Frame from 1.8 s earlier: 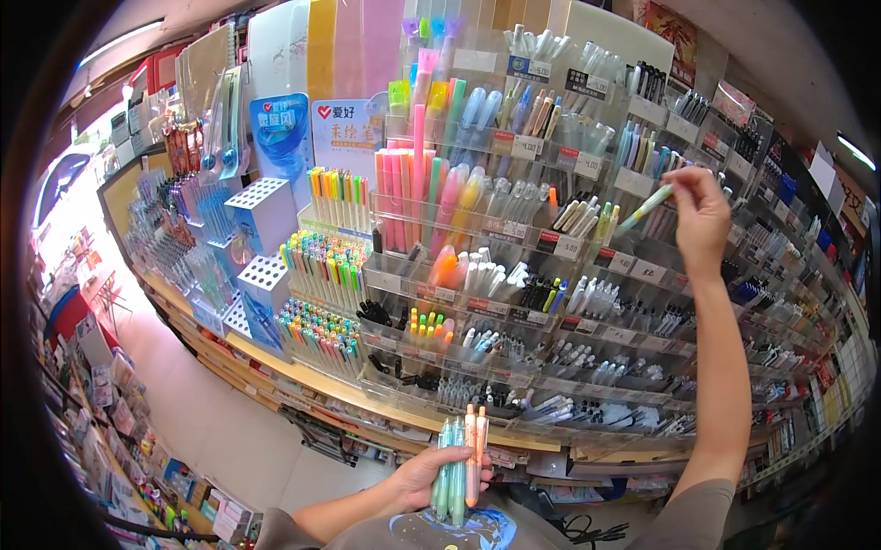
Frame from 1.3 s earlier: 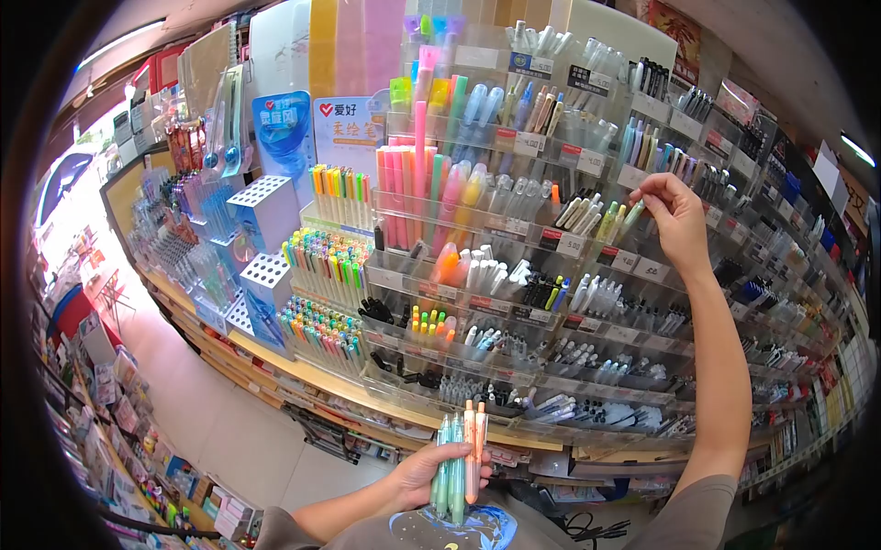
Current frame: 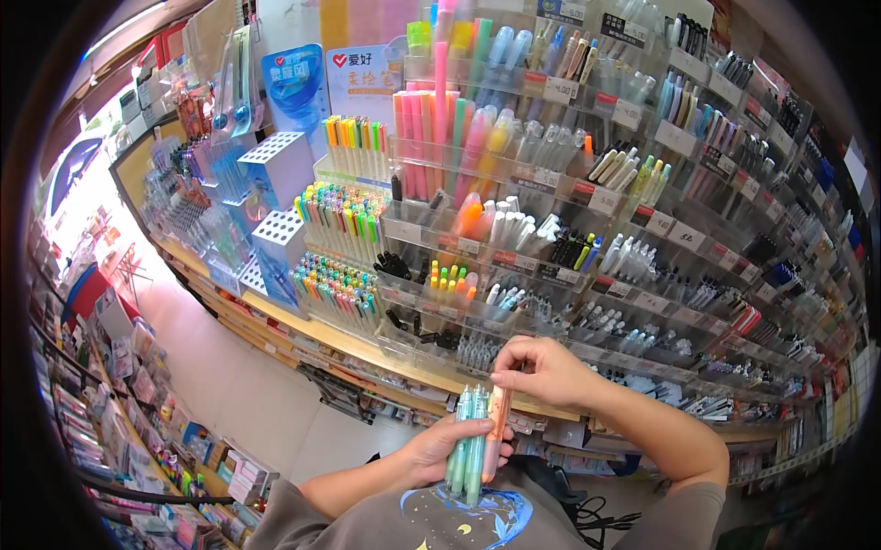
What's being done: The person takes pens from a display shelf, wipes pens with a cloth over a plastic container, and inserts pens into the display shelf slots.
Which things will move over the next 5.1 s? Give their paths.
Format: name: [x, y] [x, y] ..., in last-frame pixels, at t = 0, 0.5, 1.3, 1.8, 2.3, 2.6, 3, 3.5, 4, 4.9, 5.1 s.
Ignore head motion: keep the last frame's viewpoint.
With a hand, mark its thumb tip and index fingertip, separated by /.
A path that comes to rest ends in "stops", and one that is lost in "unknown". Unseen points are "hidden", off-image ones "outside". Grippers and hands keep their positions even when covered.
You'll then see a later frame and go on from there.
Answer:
bunch of pastel pens: [469, 446] [473, 444] [469, 443] [470, 441] [468, 446] [471, 445] [480, 444] [478, 440] [482, 438] [492, 439] [494, 437]
orange pen: [500, 423] [709, 174] [677, 182] [669, 190] stops
orange pen: [491, 434] [501, 426] [494, 424] [496, 423] [496, 431] [533, 391] [734, 164] [703, 168] [678, 197] stops
green and yellow pen: hidden hidden hidden hidden [489, 423] [488, 432] [496, 431] [495, 426] [499, 424] [513, 432] [569, 351]
left hand: [489, 423]/[503, 423] [491, 423]/[505, 424] [483, 422]/[501, 423] [485, 420]/[504, 426] [485, 422]/[505, 422] [485, 424]/[502, 423] [496, 424]/[509, 422] [490, 419]/[505, 419] [495, 416]/[512, 421] [503, 414]/[529, 417] [507, 414]/[525, 414]
right hand: [496, 381]/[498, 378] [768, 156]/[755, 149] [693, 153]/[684, 156] [695, 167]/[690, 161] [502, 387]/[500, 382] [566, 337]/[566, 343] [776, 146]/[770, 158] [721, 126]/[725, 148] [682, 174]/[687, 186] [531, 380]/[530, 378] [613, 297]/[608, 306]

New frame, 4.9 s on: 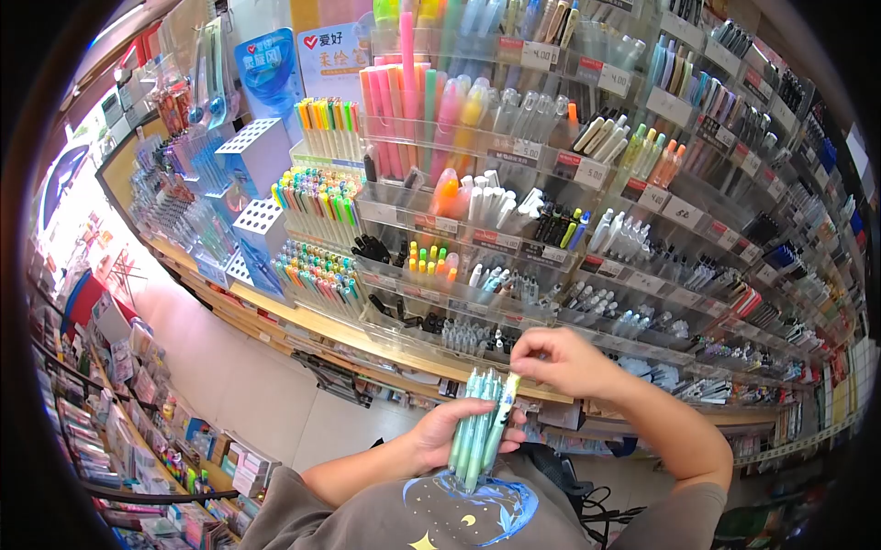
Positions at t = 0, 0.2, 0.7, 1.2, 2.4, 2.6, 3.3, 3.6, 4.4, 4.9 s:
bunch of pastel pens: [476, 430] [479, 428] [490, 426] [489, 421] [508, 419] [539, 407] [585, 394] [562, 390] [517, 403] [523, 406]
green and yellow pen: [500, 421] [555, 337] [713, 90] [721, 71] [643, 153] stops
teal pen: hidden hidden hidden hidden hidden [549, 417] [606, 391] [610, 367] [690, 177] [681, 175]
left hand: [487, 404]/[516, 406] [491, 404]/[511, 403] [511, 425]/[523, 407] [508, 418]/[518, 402] [530, 411]/[533, 396] [570, 407]/[566, 390] [611, 394]/[607, 383] [588, 382]/[585, 376] [541, 399]/[541, 391] [544, 396]/[548, 392]
right hand: [515, 368]/[515, 365] [601, 280]/[597, 289] [762, 86]/[756, 91] [769, 57]/[766, 66] [616, 266]/[613, 270] [566, 362]/[567, 360] [639, 346]/[633, 340] [651, 322]/[643, 314] [704, 165]/[699, 153] [706, 169]/[704, 152]

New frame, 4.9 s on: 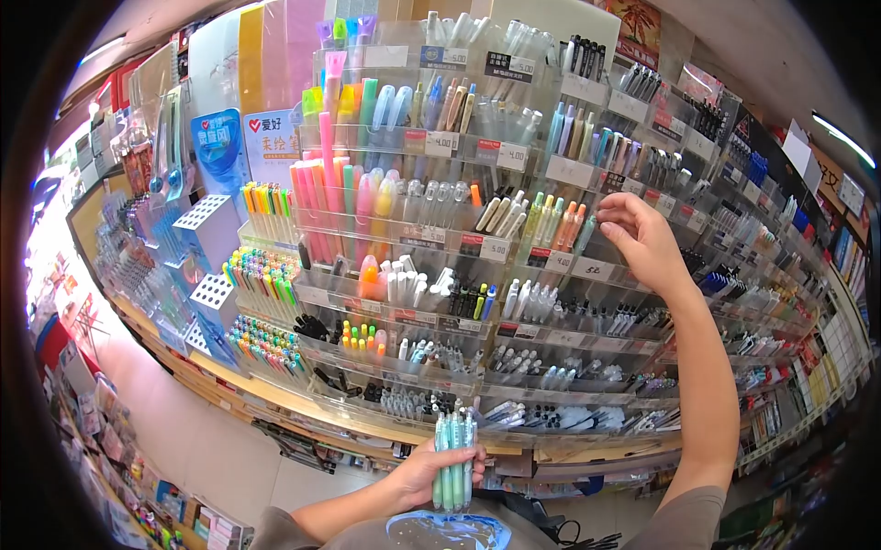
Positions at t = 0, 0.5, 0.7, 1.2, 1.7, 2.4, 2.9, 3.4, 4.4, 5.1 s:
bunch of pastel pens: [453, 461] [456, 453] [451, 452] [452, 456] [445, 461] [447, 452] [446, 450] [443, 449] [454, 414] [471, 429]
light blue pen: hidden [474, 451] [476, 457] [665, 218] [600, 235] [594, 238] stops
teal pen: hidden hidden hidden hidden hidden [462, 452] [469, 446] [648, 205] [603, 241] [603, 241]
teal pen: hidden hidden hidden hidden hidden hidden hidden hidden [466, 418] [481, 439]
left hand: [471, 451]/[476, 447] [475, 450]/[486, 437] [475, 449]/[485, 433] [471, 453]/[480, 435] [465, 457]/[472, 438] [464, 444]/[476, 427] [470, 442]/[485, 420] [470, 438]/[473, 428] [477, 408]/[484, 392] [504, 427]/[503, 418]
right hand: [606, 226]/[605, 209] [481, 414]/[485, 406] [476, 418]/[478, 416] [706, 196]/[706, 205] [596, 217]/[611, 219] [621, 228]/[610, 232] [469, 408]/[474, 407] [702, 175]/[697, 193] [619, 224]/[617, 217] [485, 404]/[496, 400]

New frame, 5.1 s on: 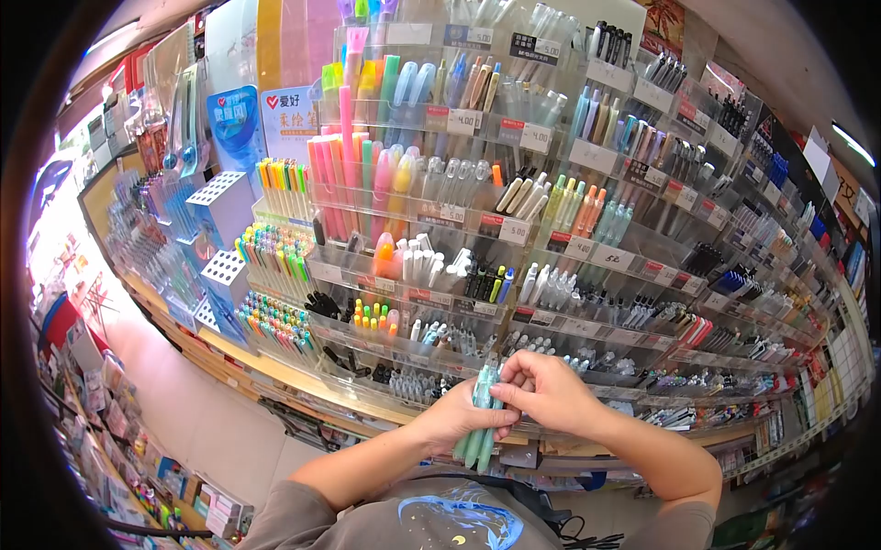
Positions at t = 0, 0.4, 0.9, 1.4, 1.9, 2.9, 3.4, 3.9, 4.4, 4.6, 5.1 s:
bunch of pastel pens: [480, 415] [471, 408] [477, 385] [582, 145] [666, 158] [679, 184] [659, 177] [658, 182] [649, 190] [645, 187] [626, 226]
teal pen: [490, 426] [512, 402] [664, 206] [638, 232] hidden hidden [637, 236] stops
left hand: [515, 415]/[514, 406] [501, 401]/[503, 393] [508, 373]/[507, 370] [633, 164]/[619, 163] [701, 174]/[688, 167] [708, 208]/[691, 191] [683, 212]/[658, 189] [659, 210]/[645, 178] [649, 210]/[623, 206] [645, 199]/[622, 203] [625, 189]/[614, 190]
right hand: [497, 390]/[508, 387] [543, 365]/[541, 359] [697, 183]/[690, 178] [648, 220]/[643, 215] [653, 220]/[652, 208] [652, 214]/[649, 194] [646, 212]/[643, 207] [650, 206]/[646, 216] [650, 207]/[642, 213] [650, 201]/[641, 210] [641, 203]/[650, 228]

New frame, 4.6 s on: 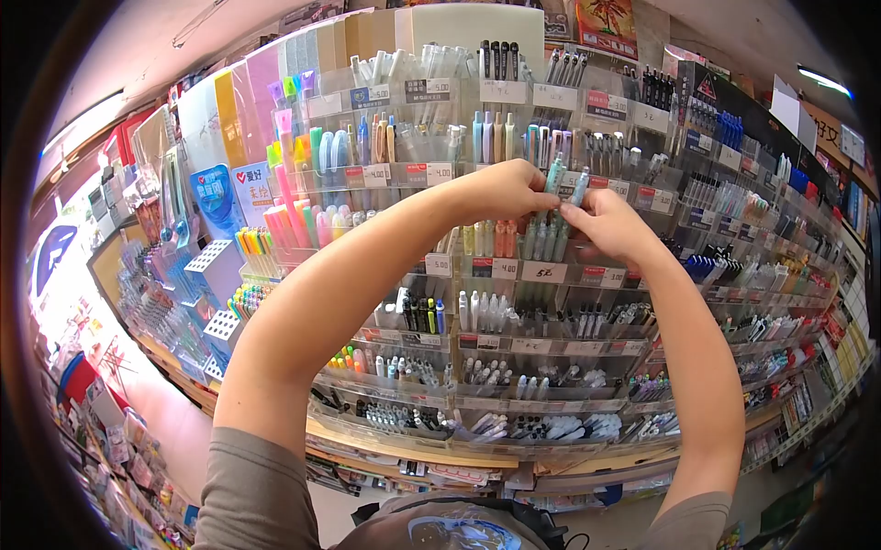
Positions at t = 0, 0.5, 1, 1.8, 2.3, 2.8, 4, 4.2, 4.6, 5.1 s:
bunch of pastel pens: [562, 192] [549, 236] [549, 236] [549, 236] hidden hidden hidden hidden hidden hidden
blue cloth: hidden hidden hidden hidden hidden hidden [582, 500] [582, 500] [591, 491] [524, 530]
left hand: [556, 205]/[536, 216] [532, 201]/[524, 204] [491, 191]/[488, 189] [422, 528]/[422, 521] [435, 529]/[432, 517] [431, 528]/[430, 519] [433, 530]/[434, 531] [436, 526]/[437, 528] [439, 527]/[437, 526] [460, 543]/[465, 538]
right hand: [562, 206]/[562, 217] [554, 210]/[575, 233] [586, 200]/[590, 210] [531, 507]/[528, 505] [564, 507]/[565, 515] [579, 476]/[566, 482] [532, 510]/[532, 508] [606, 462]/[613, 460] [618, 461]/[620, 458] [595, 489]/[581, 486]

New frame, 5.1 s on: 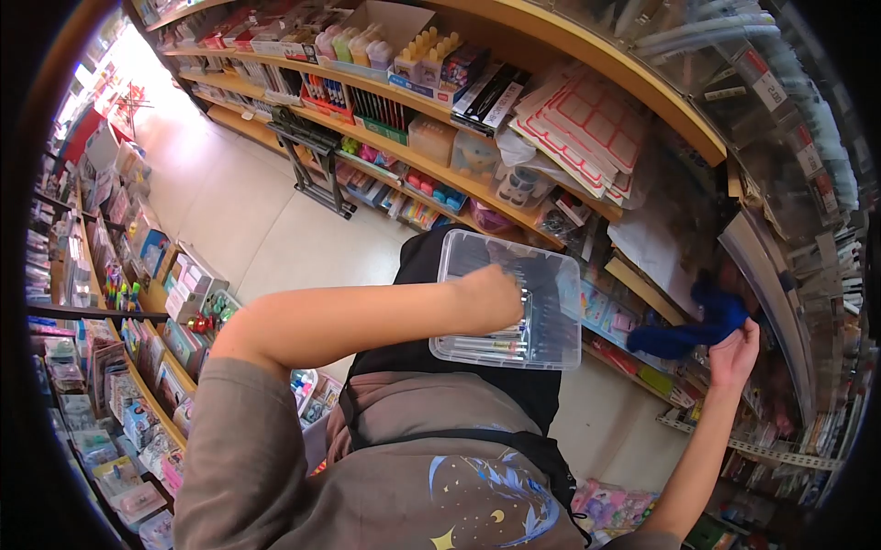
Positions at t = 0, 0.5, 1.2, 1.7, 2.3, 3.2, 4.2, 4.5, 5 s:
blue cloth: [699, 322] [680, 370] [640, 336] [587, 310] [593, 307] [561, 327] [551, 325] [560, 331] [577, 328]
white patterned pen: hidden hidden [559, 273] [532, 291] [532, 272] [517, 335] [488, 247] [484, 249] [502, 341]
white pen with blue cap: hidden hidden [545, 264] [528, 282] [518, 268] [499, 246] [459, 219] [447, 212] [528, 296]
left hand: [492, 314]/[503, 309] [469, 327]/[471, 322] [541, 290]/[545, 298] [525, 310]/[519, 319] [524, 289]/[528, 295] [518, 275]/[514, 274] [485, 239]/[497, 234] [472, 232]/[485, 225] [531, 322]/[533, 328]
right hand: [748, 318]/[736, 299] [709, 347]/[697, 330] [616, 267]/[595, 258] [576, 251]/[559, 252] [588, 251]/[564, 253] [521, 281]/[509, 290] [508, 308]/[501, 310] [537, 289]/[532, 293] [554, 289]/[542, 275]

